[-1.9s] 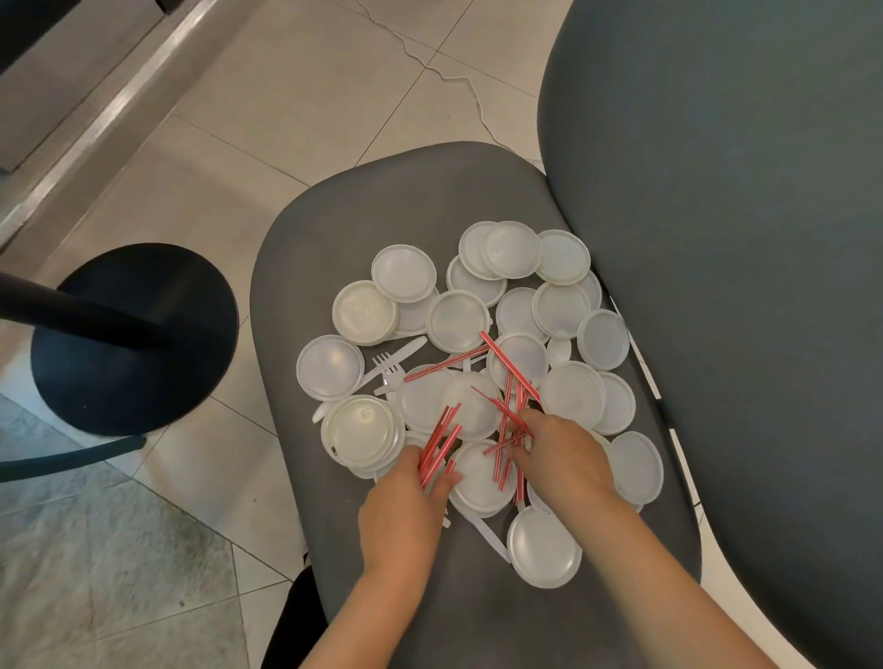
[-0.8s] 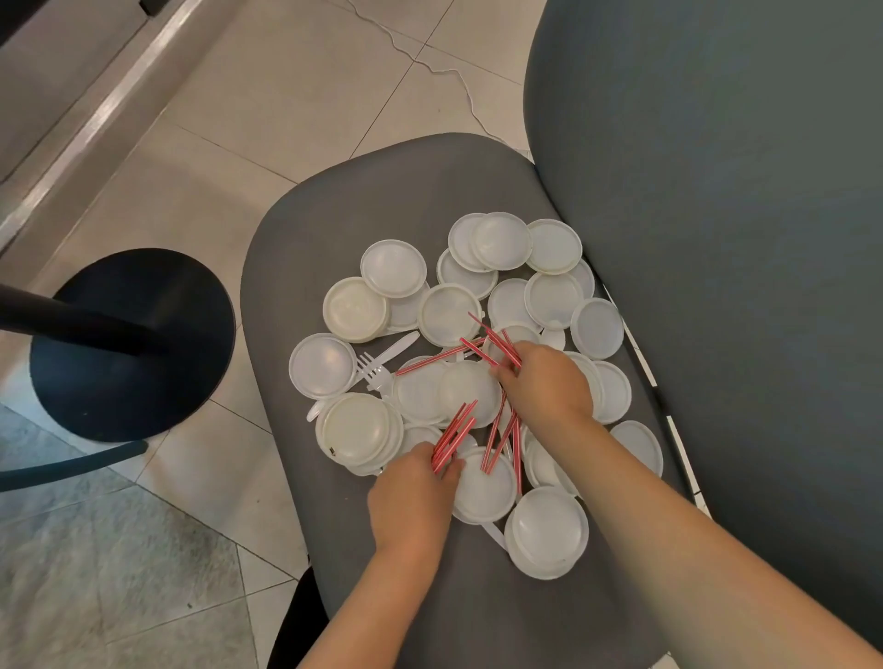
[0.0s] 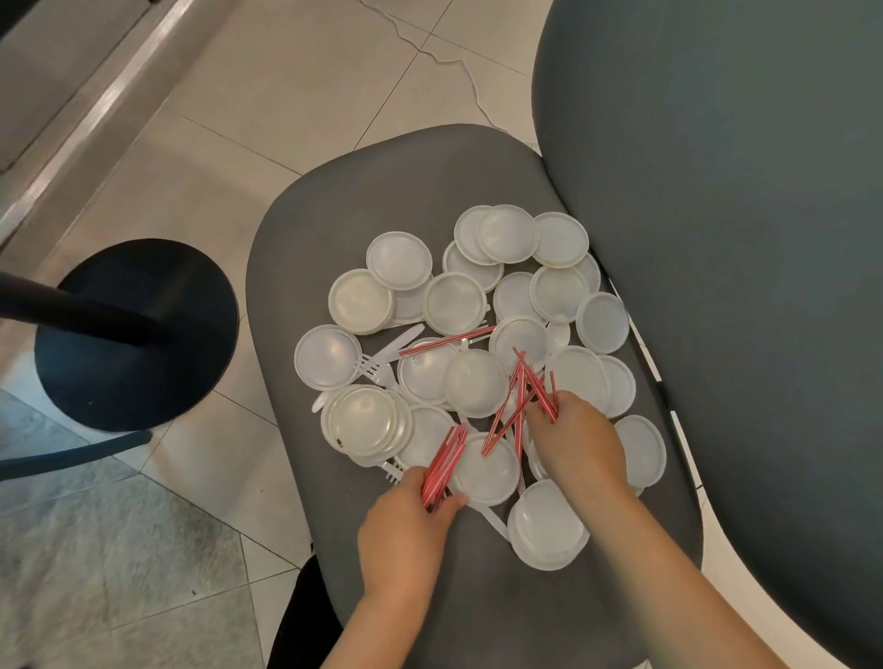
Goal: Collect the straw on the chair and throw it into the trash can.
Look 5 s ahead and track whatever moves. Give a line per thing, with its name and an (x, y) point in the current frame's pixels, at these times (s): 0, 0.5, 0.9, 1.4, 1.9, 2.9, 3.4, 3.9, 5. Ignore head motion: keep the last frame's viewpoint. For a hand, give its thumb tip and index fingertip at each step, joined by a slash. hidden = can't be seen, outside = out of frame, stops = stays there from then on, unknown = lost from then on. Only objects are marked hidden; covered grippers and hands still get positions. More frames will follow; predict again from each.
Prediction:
bunch of red straws: (443, 466) (438, 446) (427, 328) (461, 333) (467, 325) (511, 360) (479, 323) (439, 348) (417, 454)
bunch of red straws: (539, 390) (520, 381) (530, 378) (537, 380) (520, 369) (587, 412) (583, 422) (561, 424) (615, 509)
left hand: (464, 483)/(443, 487) (448, 460)/(445, 483) (419, 343)/(416, 351) (436, 339)/(430, 330) (458, 330)/(447, 323) (497, 360)/(492, 354) (469, 333)/(460, 326) (425, 354)/(419, 347) (405, 491)/(398, 519)
right hand: (533, 395)/(539, 427) (496, 395)/(520, 409) (519, 402)/(524, 419) (528, 380)/(537, 409) (515, 383)/(524, 395) (581, 392)/(575, 411) (577, 407)/(571, 427) (554, 412)/(551, 437) (618, 461)/(629, 513)

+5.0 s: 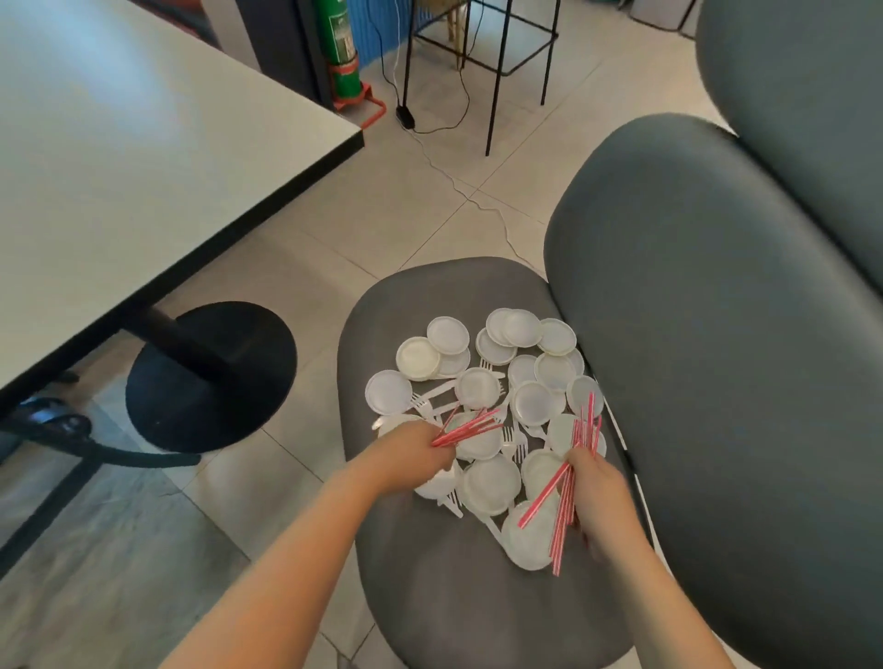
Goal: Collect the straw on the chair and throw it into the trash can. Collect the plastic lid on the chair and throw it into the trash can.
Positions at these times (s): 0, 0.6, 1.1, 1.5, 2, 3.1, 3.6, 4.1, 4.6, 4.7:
bunch of red straws: (455, 433) outside hidden outside outside hidden hidden hidden hidden hidden
bunch of red straws: (568, 480) outside hidden outside outside hidden hidden hidden hidden hidden
left hand: (444, 458)/(441, 467) outside unknown
right hand: (573, 455)/(575, 477) outside unknown

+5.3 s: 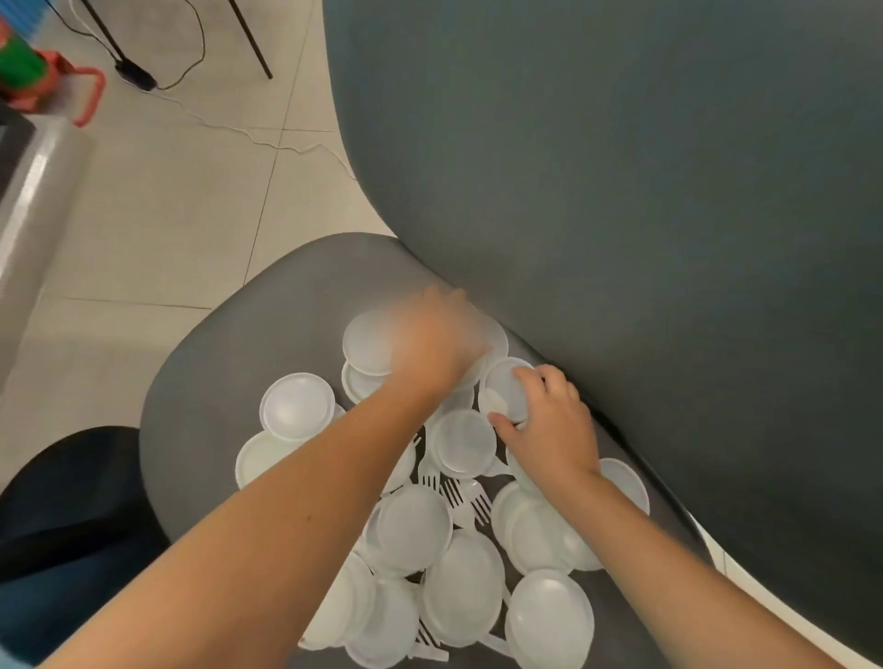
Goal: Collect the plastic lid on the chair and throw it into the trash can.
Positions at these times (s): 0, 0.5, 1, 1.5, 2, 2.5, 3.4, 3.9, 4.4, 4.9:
stack of white plastic lids: (448, 345) (447, 386) (465, 391) (473, 384) (553, 468) (567, 496) (576, 482) (531, 526) (543, 520) (535, 537)
stack of translucent plastic lids: (509, 390) (501, 413) (533, 475) (626, 505) (612, 547) (608, 587) (618, 601) (600, 603) (615, 570) (588, 557)
left hand: (489, 336)/(458, 290) (470, 419)/(465, 350) (479, 416)/(484, 349) (486, 419)/(481, 350) (544, 511)/(573, 437) (584, 527)/(607, 476) (552, 534)/(575, 473) (553, 561)/(576, 506) (544, 591)/(529, 498) (545, 582)/(527, 510)
right hand: (491, 413)/(512, 372) (480, 438)/(499, 373) (487, 509)/(522, 430) (572, 526)/(617, 457) (572, 574)/(620, 519) (570, 628)/(596, 532) (590, 635)/(610, 551) outside/(592, 565) (596, 606)/(611, 519) (567, 590)/(586, 500)

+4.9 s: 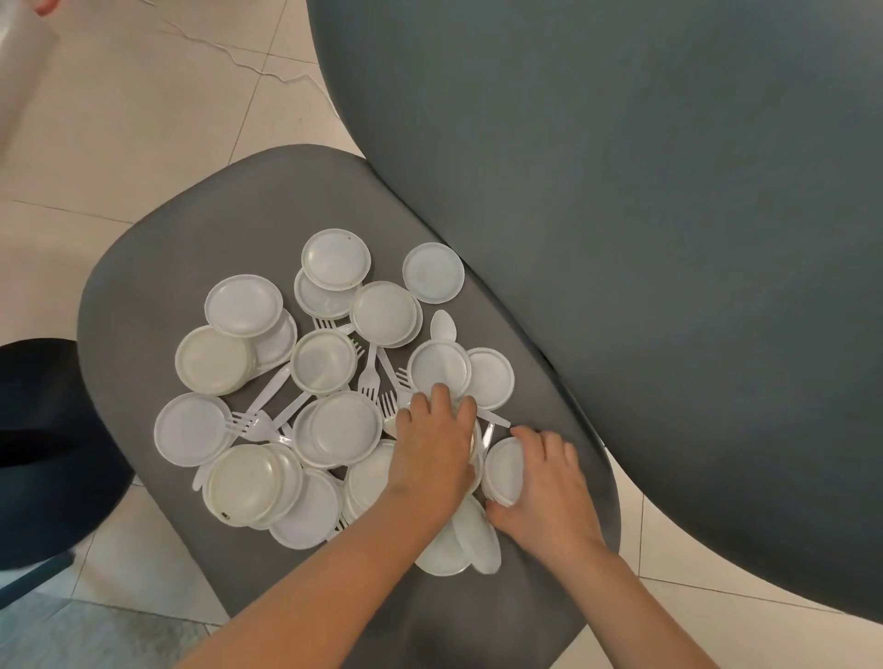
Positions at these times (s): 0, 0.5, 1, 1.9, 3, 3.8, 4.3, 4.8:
stack of white plastic lids: (459, 450) (398, 444) (333, 474) hidden hidden hidden hidden hidden
stack of translucent plastic lids: (505, 470) (478, 375) (420, 364) hidden hidden hidden hidden hidden
stack of off-white plastic lids: (246, 484) (246, 484) (246, 484) hidden hidden hidden (211, 502) (272, 466)
stack of white plastic lids: (461, 541) (461, 541) (461, 541) (461, 541) (461, 541) (461, 541) (439, 527) (454, 516)
left hand: (462, 488)/(456, 426) (421, 469)/(390, 394) (370, 484)/(320, 421) unknown
right hand: (480, 495)/(511, 422) (449, 402)/(479, 337) (398, 392)/(426, 324) unknown

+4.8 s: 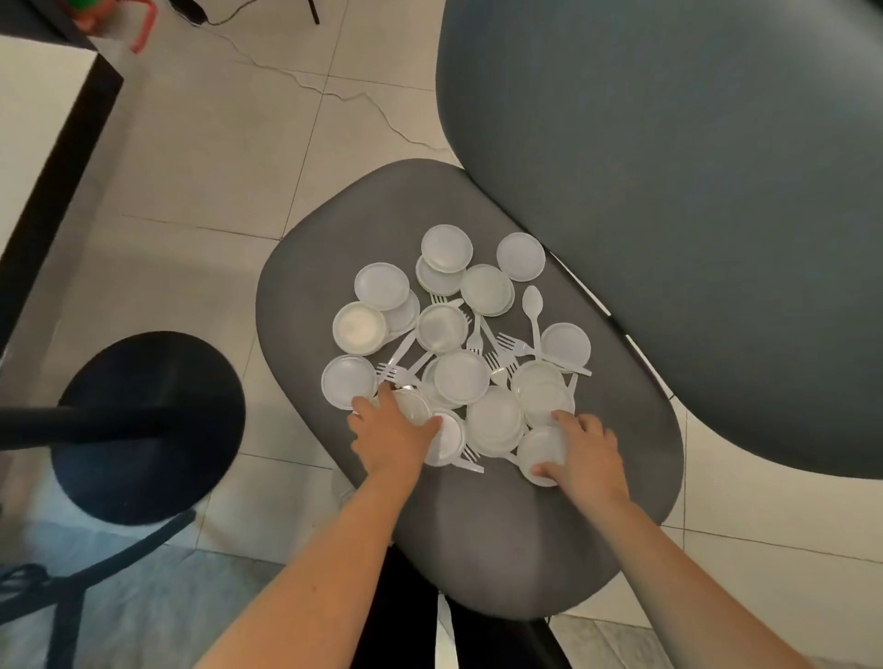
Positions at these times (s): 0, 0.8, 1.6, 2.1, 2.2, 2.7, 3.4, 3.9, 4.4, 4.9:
stack of off-white plastic lids: (406, 411) (425, 420) (439, 409) (472, 371) (469, 371) (464, 373) (469, 363) (242, 371) hidden hidden
stack of white plastic lids: (544, 454) (539, 446) (532, 396) (533, 389) (534, 388) (530, 386) (547, 373) (371, 386) hidden outside
left hand: (439, 415)/(384, 385) (457, 424)/(416, 392) (465, 422)/(436, 371) (476, 385)/(510, 341) (474, 386)/(504, 342) (468, 401)/(472, 348) (491, 382)/(466, 330) (278, 339)/(249, 315) unknown
right hand: (533, 466)/(554, 414) (515, 459)/(537, 413) (510, 432)/(534, 353) (543, 424)/(521, 352) (543, 425)/(521, 354) (523, 408)/(526, 356) (529, 389)/(543, 344) (325, 390)/(346, 331) unknown

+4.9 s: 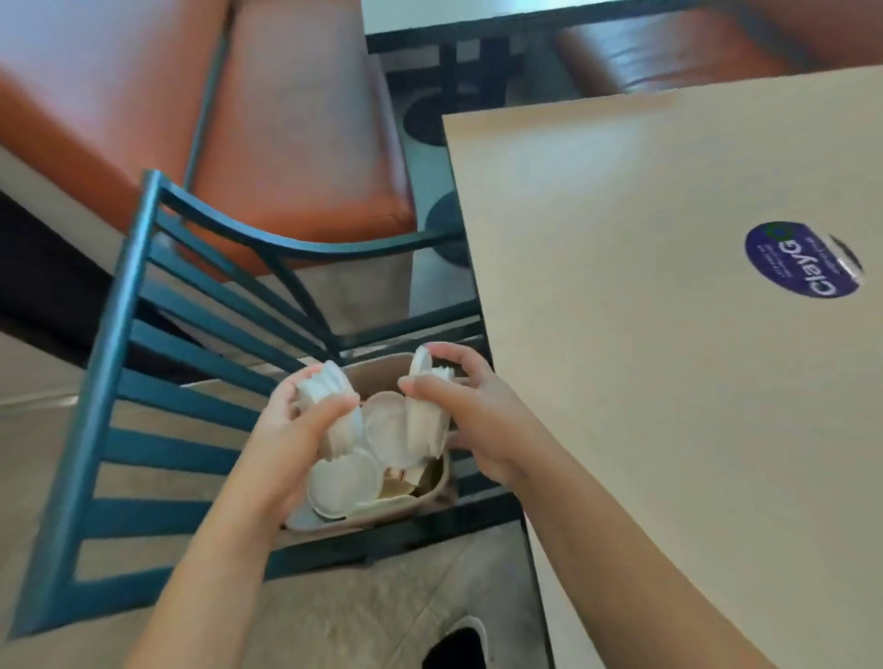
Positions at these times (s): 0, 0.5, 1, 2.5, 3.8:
stack of off-white plastic lids: (331, 407) (332, 447) (488, 554) hidden hidden
stack of white plastic lids: (428, 407) (388, 449) (525, 512) hidden hidden
left hand: (364, 394)/(334, 362) (377, 457)/(311, 393) (663, 459)/(674, 433) outside outside
right hand: (402, 382)/(422, 345) (345, 411)/(375, 353) (737, 472)/(728, 445) outside outside

